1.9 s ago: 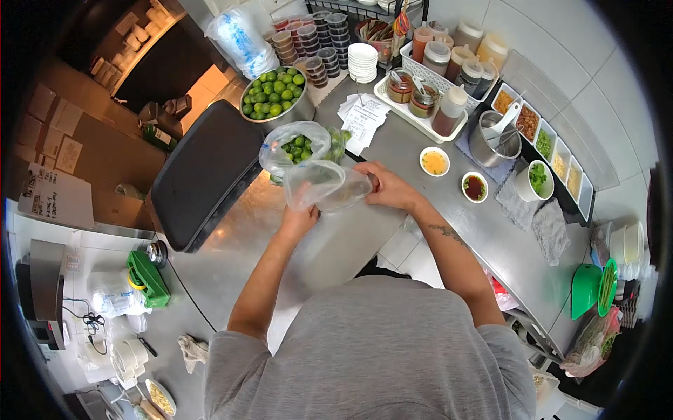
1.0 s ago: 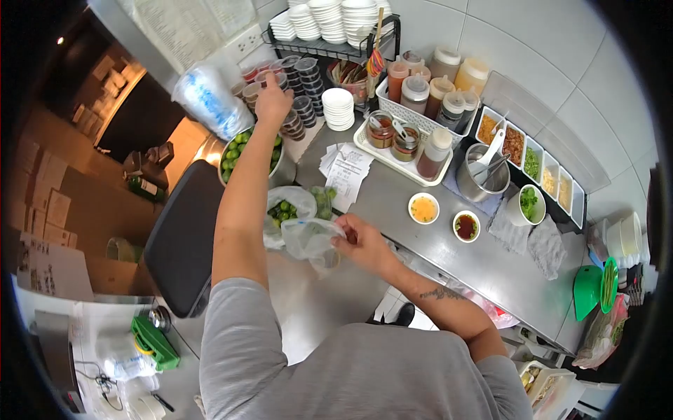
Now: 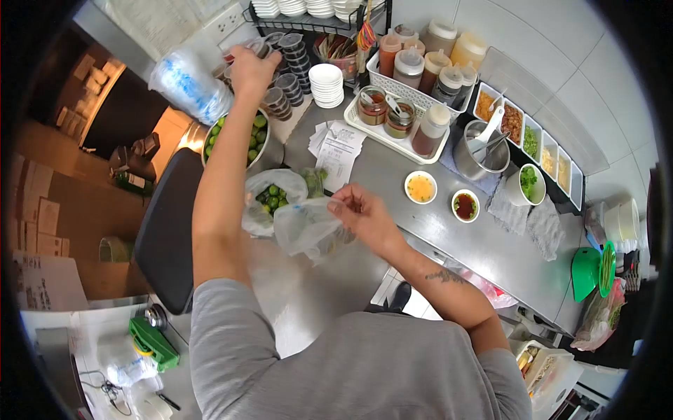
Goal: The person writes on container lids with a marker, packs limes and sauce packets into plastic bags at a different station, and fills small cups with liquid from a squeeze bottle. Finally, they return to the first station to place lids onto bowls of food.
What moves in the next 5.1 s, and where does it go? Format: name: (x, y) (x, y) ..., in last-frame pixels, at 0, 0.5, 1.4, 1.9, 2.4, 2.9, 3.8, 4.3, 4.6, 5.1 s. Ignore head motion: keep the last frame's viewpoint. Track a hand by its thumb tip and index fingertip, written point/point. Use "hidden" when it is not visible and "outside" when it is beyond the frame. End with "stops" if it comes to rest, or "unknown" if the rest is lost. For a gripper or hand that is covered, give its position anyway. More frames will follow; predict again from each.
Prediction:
clear plastic bag: (309, 228) (339, 236) (343, 251) (339, 251) (336, 250) (339, 248) (331, 244) (325, 243) (330, 250) (338, 242)
small lidded sauce cup: (238, 58) (331, 220) (323, 234) (331, 238) hidden hidden hidden hidden hidden hidden
left hand: (279, 54)/(248, 54) (341, 235)/(319, 226) (333, 246)/(329, 236) (316, 240)/(327, 224) (309, 241)/(311, 237) (327, 227)/(324, 221) (310, 246)/(324, 237) (304, 250)/(310, 240) (298, 262)/(298, 260) (324, 234)/(317, 227)
right hand: (331, 205)/(335, 206) (343, 205)/(342, 206) (341, 206)/(341, 201) (339, 223)/(340, 219) (344, 207)/(341, 198) (347, 211)/(340, 195) (342, 240)/(337, 223) (343, 230)/(338, 213) (337, 225)/(328, 212) (349, 210)/(337, 211)

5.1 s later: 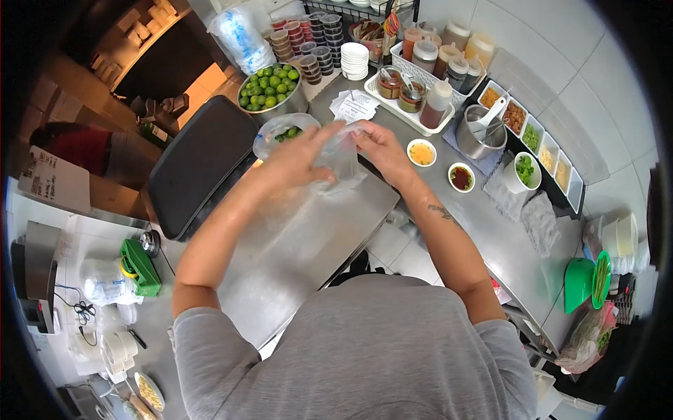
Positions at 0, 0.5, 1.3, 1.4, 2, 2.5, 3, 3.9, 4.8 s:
clear plastic bag: (339, 160) (340, 162) (341, 165) (342, 165) (365, 174) (357, 170) (352, 180) (347, 205) (342, 204)
left hand: (328, 147)/(324, 140) (351, 147)/(346, 146) (376, 185)/(386, 179) (342, 179)/(345, 171) (377, 198)/(377, 208) (345, 178)/(339, 190) (337, 177)/(334, 176) (329, 192)/(333, 176) (330, 202)/(334, 173)
right hand: (352, 134)/(343, 136) (323, 180)/(338, 146) (331, 177)/(332, 162) (334, 176)/(332, 159) (344, 183)/(347, 193) (350, 188)/(355, 173) (349, 187)/(345, 172) (344, 199)/(344, 191) (339, 197)/(343, 193)

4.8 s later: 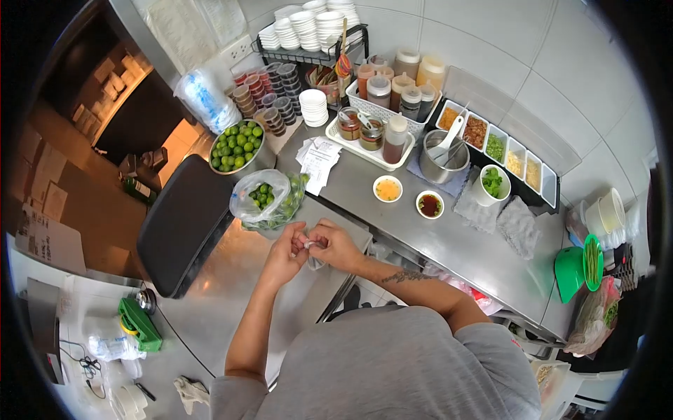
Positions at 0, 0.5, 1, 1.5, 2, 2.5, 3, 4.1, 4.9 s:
clear plastic bag: (313, 255) (315, 248) (312, 247) (301, 240) (290, 234) stops
clear plastic bag: hidden hidden hidden hidden (200, 88) (186, 69) (305, 203) (333, 215) (334, 208)
left hand: (305, 252)/(305, 226) (302, 245)/(301, 230) (302, 243)/(300, 242) (298, 246)/(296, 241) (190, 79)/(186, 79) (161, 22)/(161, 22) (268, 156)/(263, 151) (323, 208)/(322, 194) (330, 224)/(329, 220)
right hand: (313, 247)/(315, 243) (309, 241)/(308, 240) (309, 238)/(305, 229) (295, 246)/(284, 225) (303, 245)/(299, 198) (331, 197)/(336, 159) (324, 233)/(329, 174) (349, 214)/(344, 206) (345, 189)/(342, 191)

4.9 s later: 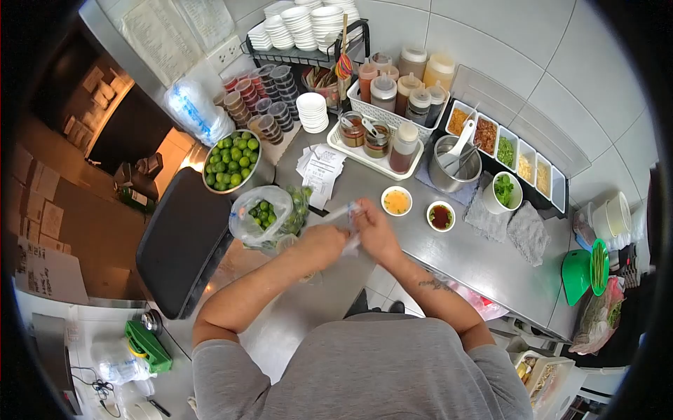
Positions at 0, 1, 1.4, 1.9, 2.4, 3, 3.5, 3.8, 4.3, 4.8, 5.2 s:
clear plastic bag: (342, 229) (345, 241) (347, 238) (341, 243) (351, 248) (362, 237) (365, 247) (368, 252) (347, 256) (344, 270) (353, 270)
bunch of yellow sauce packets: hidden (318, 76) (299, 90) (323, 210) (351, 239) (340, 231) (372, 257) (367, 261) (358, 268) (351, 275) (356, 277)
left hand: (338, 247)/(337, 241) (315, 78)/(314, 76) (280, 88)/(286, 89) (300, 197)/(310, 192) (342, 226)/(341, 217) (336, 227)/(335, 220) (360, 261)/(367, 252) (353, 262)/(356, 253) (346, 263)/(351, 258) (343, 264)/(341, 258) (354, 272)/(344, 266)
right hand: (353, 209)/(350, 211) (361, 231)/(353, 215) (361, 227)/(353, 213) (352, 218)/(345, 216) (353, 215)/(337, 218) (359, 232)/(349, 221) (364, 241)/(350, 237) (354, 236)/(348, 232) (350, 246)/(345, 237) (353, 244)/(347, 233) (359, 246)/(348, 229)

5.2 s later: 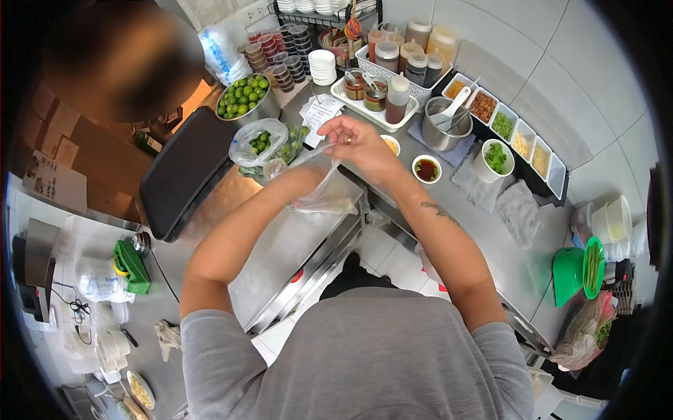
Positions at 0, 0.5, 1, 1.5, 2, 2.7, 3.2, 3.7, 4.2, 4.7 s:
clear plastic bag: (325, 187) (319, 179) (323, 177) (323, 178) (329, 172) (327, 184) (319, 178) (321, 176) (315, 177) (325, 182)
red sauce packet: hidden hidden hidden hidden (336, 102) (331, 181) (320, 186) (324, 181) (311, 194) (310, 194)
small green lime: hidden hidden hidden hidden hidden hidden hidden (283, 130) (321, 173) (324, 173)
left hand: (329, 196)/(322, 192) (313, 51)/(313, 52) (333, 40)/(327, 39) (316, 31)/(311, 31) (335, 88)/(348, 82) (328, 180)/(334, 177) (269, 154)/(275, 134) (289, 137)/(289, 124) (271, 144)/(274, 130) (316, 174)/(327, 154)
right hand: (329, 154)/(322, 137) (330, 169)/(335, 163) (343, 171)/(344, 171) (344, 159)/(342, 166) (355, 144)/(352, 151) (349, 145)/(347, 149) (326, 152)/(327, 152) (335, 141)/(335, 145) (332, 143)/(331, 147) (340, 139)/(336, 143)

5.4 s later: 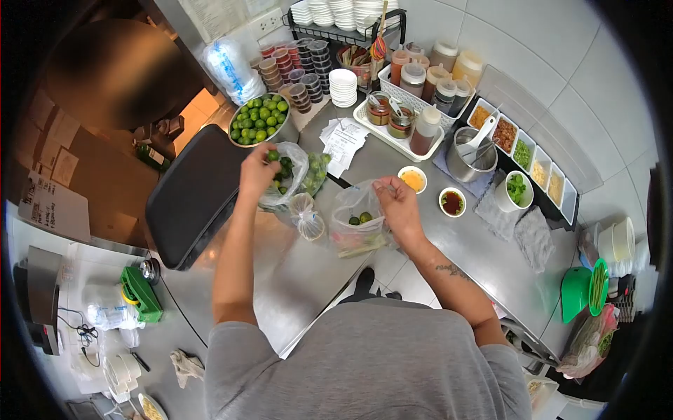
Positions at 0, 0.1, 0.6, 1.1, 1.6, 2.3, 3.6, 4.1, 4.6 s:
clear plastic bag: (359, 220) (358, 220) (356, 219) (356, 220) (355, 219) (353, 220) (355, 216) (361, 209) (366, 200)
small green lime: (273, 155) (285, 155) (359, 225) (361, 224) (359, 224) (357, 223) hidden hidden hidden
left hand: (277, 165)/(280, 149) (294, 168)/(290, 148) (282, 172)/(284, 165) (280, 170)/(276, 165) (321, 188)/(315, 161) (283, 172)/(293, 154) (319, 167)/(316, 152) (363, 193)/(352, 185) (362, 191)/(358, 190)
right hand: (376, 184)/(374, 188) (376, 183)/(373, 185) (364, 186)/(362, 188) (368, 185)/(365, 188) (367, 180)/(364, 184) (362, 188)/(357, 190) (368, 172)/(364, 177) (372, 164)/(366, 159) (355, 224)/(360, 200)

